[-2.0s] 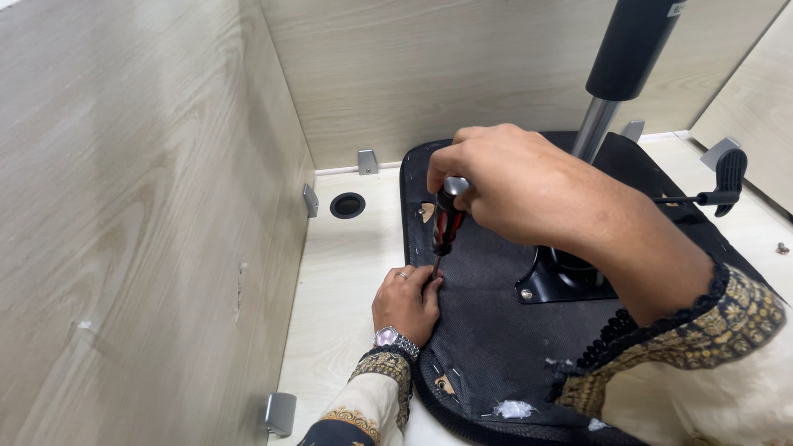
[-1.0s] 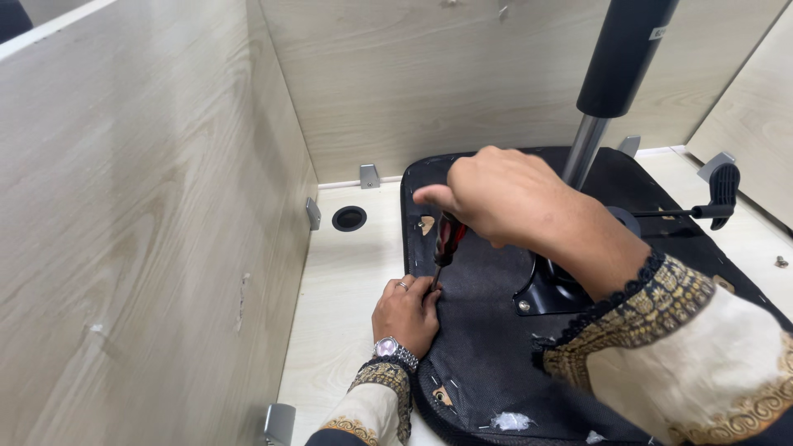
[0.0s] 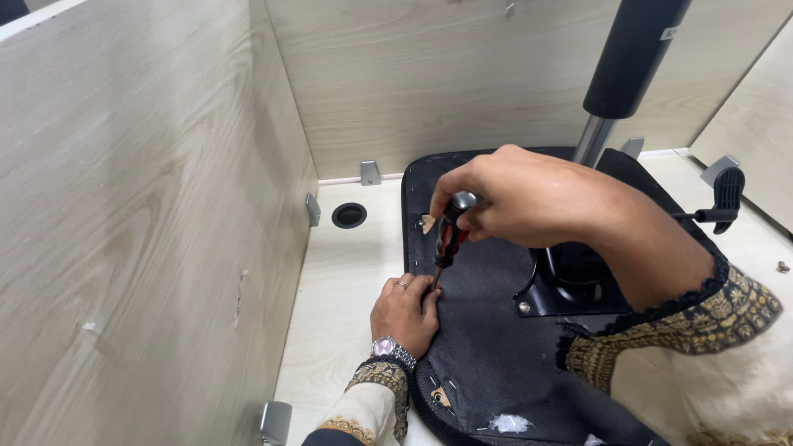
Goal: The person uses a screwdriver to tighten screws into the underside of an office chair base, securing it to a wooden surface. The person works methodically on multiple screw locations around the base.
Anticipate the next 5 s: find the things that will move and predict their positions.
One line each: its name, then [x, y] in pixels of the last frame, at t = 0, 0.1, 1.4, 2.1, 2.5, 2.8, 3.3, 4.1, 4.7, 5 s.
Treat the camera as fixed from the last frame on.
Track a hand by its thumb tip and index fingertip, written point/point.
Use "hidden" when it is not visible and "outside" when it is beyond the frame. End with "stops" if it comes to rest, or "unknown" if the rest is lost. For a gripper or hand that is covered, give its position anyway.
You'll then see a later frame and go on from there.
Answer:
right hand: [462, 226]/[447, 215] [460, 225]/[454, 209] [472, 216]/[452, 206] [452, 220]/[459, 198] [449, 209]/[457, 191] [477, 228]/[458, 220] [446, 226]/[439, 185] [477, 215]/[449, 201] [470, 221]/[439, 210] [456, 208]/[483, 207]

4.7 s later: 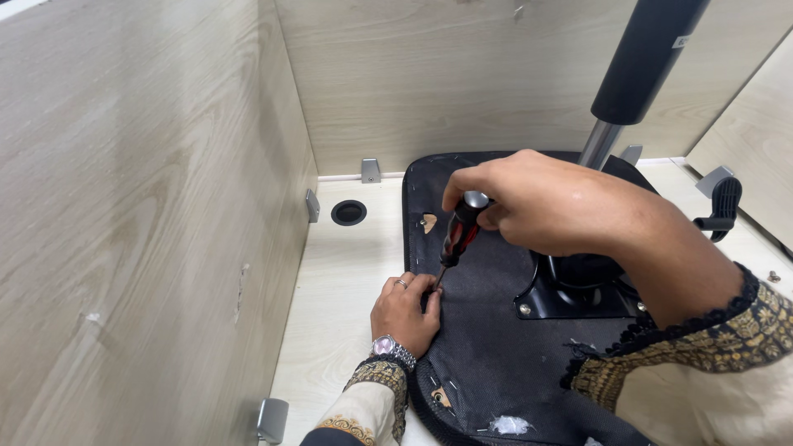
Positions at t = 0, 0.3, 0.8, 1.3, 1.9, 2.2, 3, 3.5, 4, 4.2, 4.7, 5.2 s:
red and black screwdriver: [460, 235] [467, 236] [467, 237] [473, 234] [476, 236] [474, 237] [468, 242] [466, 243] [463, 250] [462, 247] [466, 232] [475, 228]
right hand: [480, 222]/[448, 211] [466, 209]/[492, 209] [484, 223]/[478, 201] [476, 222]/[468, 194] [486, 225]/[483, 201] [471, 207]/[502, 212] [460, 219]/[509, 221] [461, 256]/[477, 221] [474, 254]/[461, 211] [478, 252]/[466, 220] [449, 198]/[503, 217] [494, 220]/[485, 199]

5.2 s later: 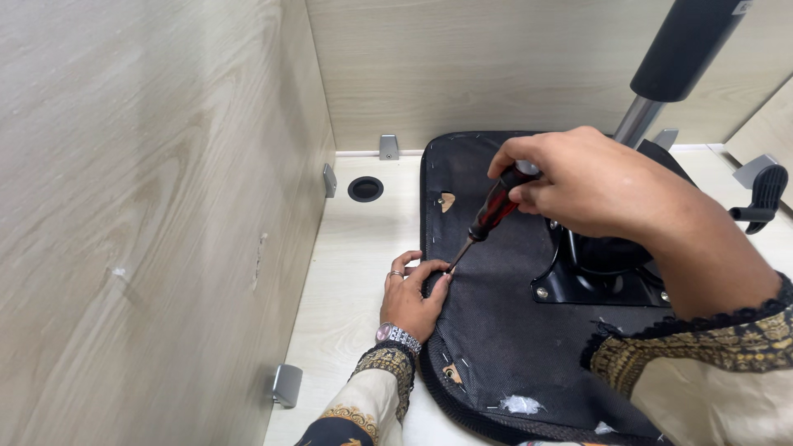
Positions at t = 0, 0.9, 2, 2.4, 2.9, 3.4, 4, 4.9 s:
red and black screwdriver: [494, 208] [487, 217] [508, 218] [530, 195] [562, 196] [583, 197] [631, 177] [594, 215]
small metal screw: [447, 273] [448, 272] [449, 274] hidden hidden hidden [428, 273] [428, 273]
left hand: [447, 280]/[446, 270] [446, 278]/[445, 270] [449, 280]/[445, 270] [459, 238]/[444, 242] [476, 227]/[473, 228] [501, 224]/[498, 224] [549, 187]/[541, 185] [599, 235]/[565, 246]
right hand: [515, 200]/[506, 179] [490, 208]/[498, 181] [505, 186]/[528, 202] [555, 153]/[561, 181] [605, 155]/[598, 177] [631, 160]/[617, 177] [697, 147]/[663, 169] [656, 172]/[590, 197]

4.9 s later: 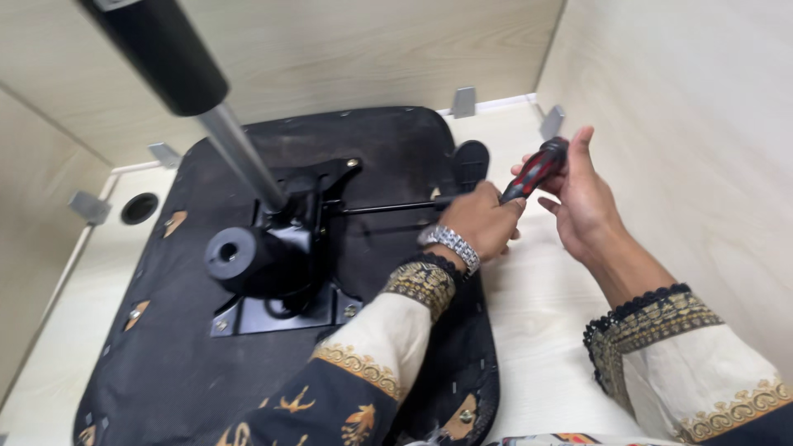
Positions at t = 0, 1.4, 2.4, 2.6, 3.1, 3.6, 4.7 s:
red and black screwdriver: [527, 180] [475, 218] [476, 180] [475, 176] [471, 181] [463, 182] [405, 292]
left hand: [522, 198]/[499, 211] [480, 241]/[467, 250] [485, 212]/[460, 203] [485, 210]/[457, 197] [477, 211]/[453, 194] [457, 223]/[434, 196] [397, 319]/[387, 293]
right hand: [589, 135]/[530, 162] [479, 239]/[475, 232] [477, 200]/[457, 197] [477, 185]/[458, 185] [467, 196]/[450, 188] [461, 205]/[450, 195] [406, 303]/[394, 289]

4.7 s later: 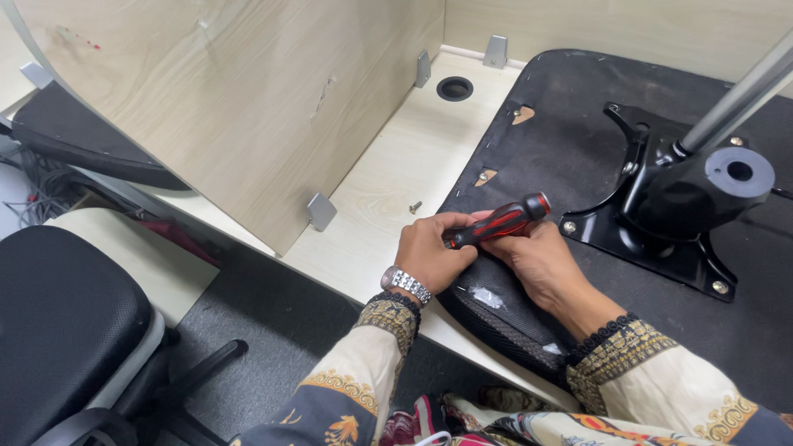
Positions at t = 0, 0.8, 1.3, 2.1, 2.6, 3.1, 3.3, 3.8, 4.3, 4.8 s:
red and black screwdriver: [488, 228] [473, 234] [473, 233] [472, 236] [537, 212] [522, 202] [518, 205] [504, 209] [497, 212] [448, 188]
left hand: [472, 250]/[469, 224] [459, 250]/[460, 223] [455, 249]/[458, 223] [450, 251]/[452, 212] [438, 257]/[437, 219] [432, 261]/[430, 217] [431, 260]/[433, 231] [431, 263]/[441, 239] [441, 260]/[440, 248] [439, 255]/[438, 246]
right hand: [486, 238]/[477, 221] [484, 220]/[475, 225] [476, 224]/[473, 227] [486, 229]/[487, 234] [560, 186]/[554, 200] [528, 177]/[528, 184] [523, 177]/[532, 178] [499, 186]/[524, 174] [487, 189]/[513, 180] [460, 172]/[469, 105]

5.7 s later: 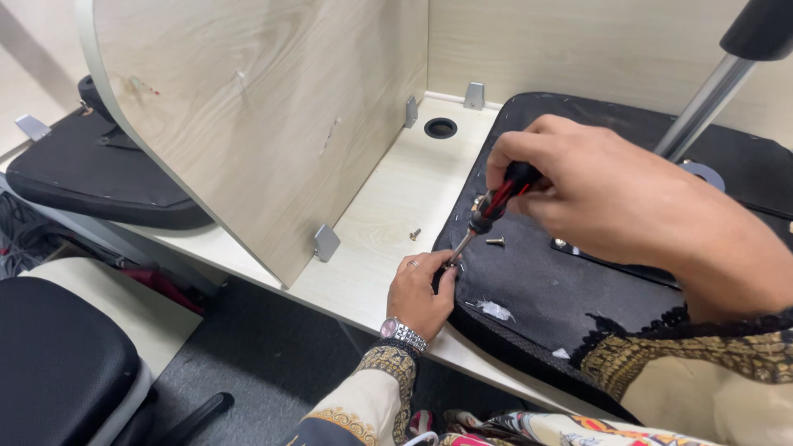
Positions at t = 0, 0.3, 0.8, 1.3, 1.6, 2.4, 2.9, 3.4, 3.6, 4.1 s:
right hand: [516, 202]/[500, 185] [482, 177]/[530, 179] [477, 175]/[530, 185] [469, 169]/[519, 174] [507, 202]/[491, 170] [478, 200]/[533, 177] [495, 191]/[523, 186] [511, 204]/[507, 190] [475, 167]/[521, 188] [488, 160]/[542, 189]

